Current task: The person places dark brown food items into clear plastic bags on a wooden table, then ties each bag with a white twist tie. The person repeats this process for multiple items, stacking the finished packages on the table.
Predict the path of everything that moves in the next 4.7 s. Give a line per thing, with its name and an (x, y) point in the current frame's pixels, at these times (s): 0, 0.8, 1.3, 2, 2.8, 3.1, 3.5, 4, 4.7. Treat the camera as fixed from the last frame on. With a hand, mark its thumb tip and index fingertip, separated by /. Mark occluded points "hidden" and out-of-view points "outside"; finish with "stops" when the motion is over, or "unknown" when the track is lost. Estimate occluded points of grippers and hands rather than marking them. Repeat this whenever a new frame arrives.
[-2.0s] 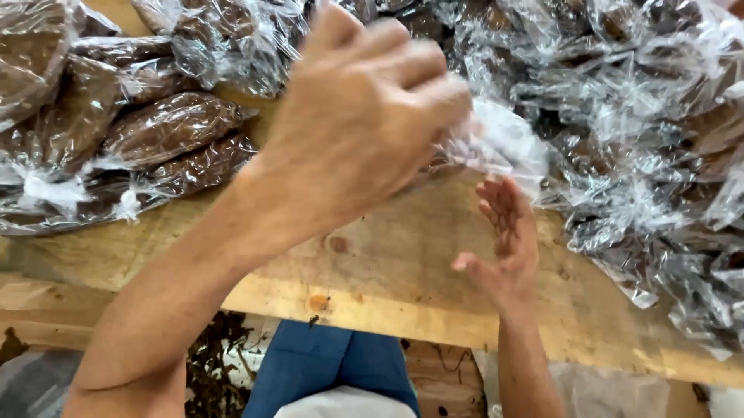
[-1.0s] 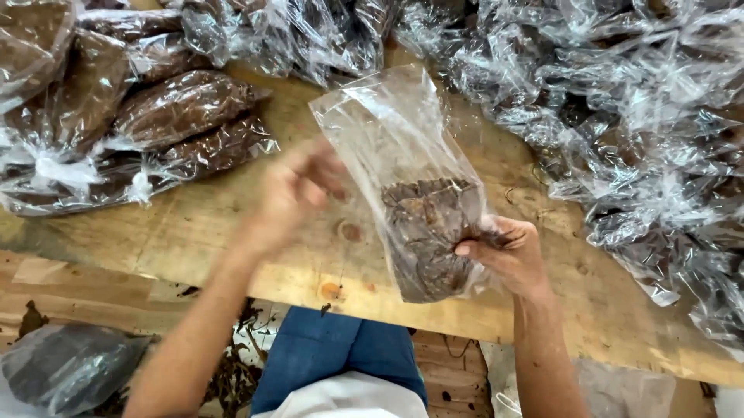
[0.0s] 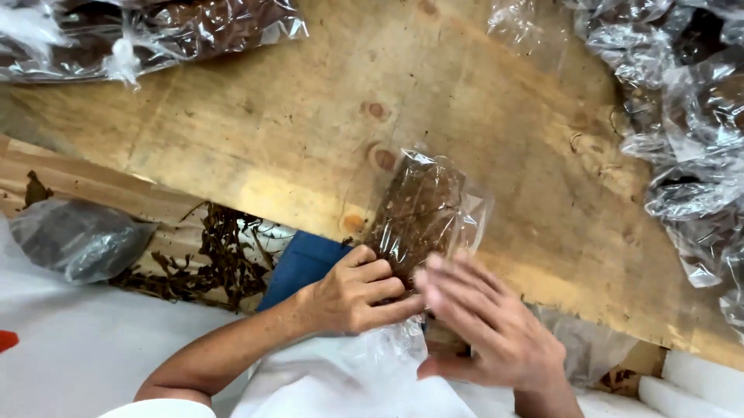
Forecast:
clear plastic bag of brown leaves: (418, 226) (426, 223) (430, 219) (449, 227) (446, 227) (454, 230) (454, 228) (457, 228) (492, 191)
left hand: (418, 299)/(419, 297) (412, 325)/(400, 306) (375, 323)/(369, 303) (353, 269)/(390, 255) (333, 276)/(382, 256) (334, 258)/(326, 262) (338, 248)/(322, 288) (345, 234)/(336, 241) (433, 255)/(447, 261)
right hand: (409, 370)/(419, 296) (387, 281)/(358, 234) (365, 273)/(355, 267) (363, 263)/(355, 229) (373, 259)/(362, 244) (365, 255)/(369, 245) (354, 255)/(346, 239) (371, 254)/(373, 248) (494, 219)/(499, 207)

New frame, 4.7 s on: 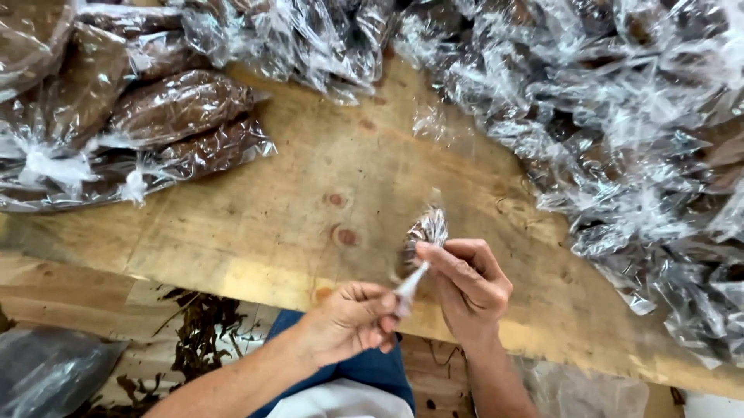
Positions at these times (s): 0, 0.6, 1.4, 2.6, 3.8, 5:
clear plastic bag of brown leaves: (425, 242) (408, 308) (433, 251) (405, 266) (350, 255) hidden
left hand: (393, 304)/(406, 308) (432, 261)/(441, 253) (435, 232)/(436, 235) (418, 229)/(416, 223) (325, 238)/(327, 226) unknown
right hand: (429, 261)/(427, 250) (439, 275)/(443, 263) (454, 236)/(444, 230) (421, 247)/(425, 239) (345, 248)/(342, 205) (433, 259)/(438, 245)

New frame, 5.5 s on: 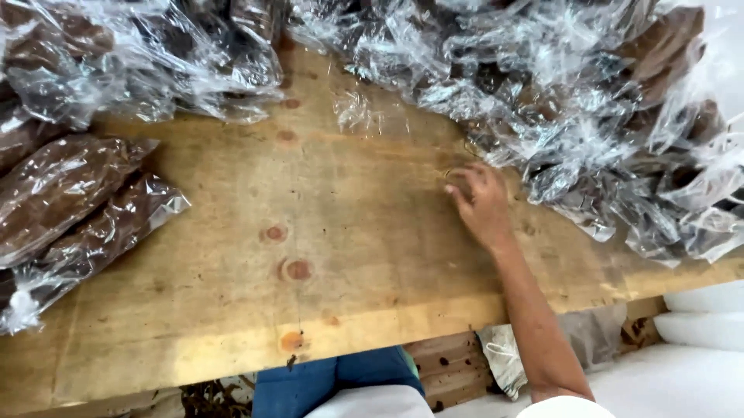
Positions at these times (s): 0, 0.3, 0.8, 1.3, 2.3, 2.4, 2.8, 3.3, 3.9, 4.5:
clear plastic bag of brown leaves: hidden (523, 137) (453, 177) (357, 245) (361, 258) (360, 263) (353, 246) (343, 247) (351, 250) (352, 240)
right hand: (449, 187)/(454, 174) (504, 141)/(523, 127) (410, 222)/(408, 212) (376, 265)/(369, 239) (382, 254)/(386, 262) (374, 266)/(383, 267) (351, 272)/(373, 194) (322, 307)/(346, 218) (326, 304)/(349, 217) (349, 280)/(366, 212)

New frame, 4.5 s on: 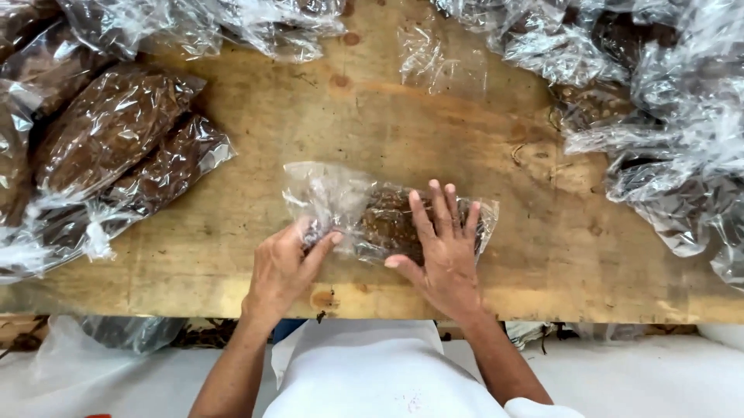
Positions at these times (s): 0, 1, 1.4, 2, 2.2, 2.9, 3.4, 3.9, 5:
clear plastic bag of brown leaves: (393, 221) (362, 226) (357, 240) (452, 320) (449, 321) (393, 240) (401, 207) (406, 211) (465, 228)
left hand: (335, 242)/(315, 248) (296, 250)/(250, 193) (347, 361)/(321, 232) (395, 347)/(396, 340) (416, 304)/(402, 293) (382, 253)/(366, 214) (418, 251)/(408, 186) (417, 261)/(405, 192) (338, 220)/(354, 183)
right hand: (382, 263)/(414, 193) (339, 194)/(361, 189) (398, 227)/(423, 220) (419, 319)/(418, 275) (409, 308)/(408, 280) (487, 172)/(457, 192) (444, 176)/(423, 174) (468, 181)/(451, 196) (385, 214)/(393, 206)

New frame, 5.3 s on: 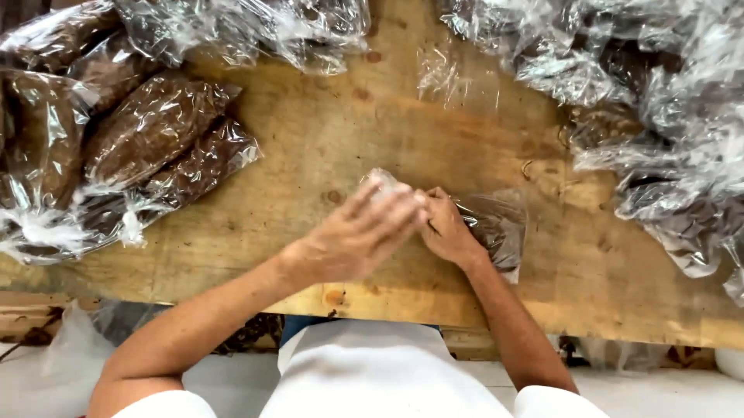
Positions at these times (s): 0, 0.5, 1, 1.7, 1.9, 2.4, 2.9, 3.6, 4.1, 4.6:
clear plastic bag of brown leaves: (482, 230) (488, 226) (488, 228) (488, 230) (486, 230) (446, 143) (363, 277) (428, 250) (426, 215) (407, 237)
left hand: (390, 220)/(414, 205) (363, 230)/(358, 216) (383, 212)/(374, 211) (383, 212)/(371, 210) (380, 211)/(365, 221) (436, 248)/(435, 269) (434, 270)/(456, 275) (451, 217)/(431, 222) (439, 202)/(438, 203) (427, 207)/(433, 197)
right hand: (407, 210)/(417, 219) (397, 214)/(400, 215) (399, 214)/(402, 217) (398, 214)/(399, 217) (403, 217)/(404, 216) (467, 216)/(462, 213) (474, 307)/(450, 303) (457, 207)/(457, 185) (454, 199)/(459, 198) (449, 205)/(446, 201)

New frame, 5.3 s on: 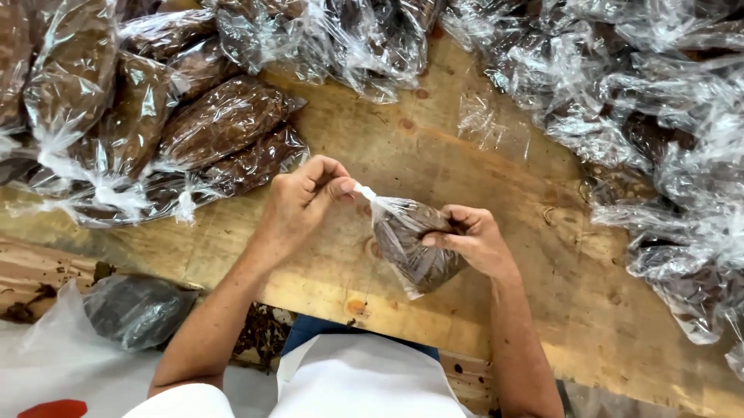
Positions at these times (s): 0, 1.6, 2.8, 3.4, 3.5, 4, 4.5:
clear plastic bag of brown leaves: hidden (639, 137) (449, 234) (451, 228) (453, 226) (449, 225) (460, 219)
left hand: (352, 185)/(350, 186) (232, 149)/(224, 122) (400, 251)/(408, 262) (392, 256)/(401, 216) (405, 231)/(418, 201) (337, 231)/(345, 222) (401, 234)/(404, 228)
right hand: (421, 243)/(435, 234) (583, 154)/(613, 151) (450, 211)/(442, 188) (488, 203)/(474, 175) (489, 203)/(477, 174) (471, 205)/(466, 178) (419, 212)/(423, 179)

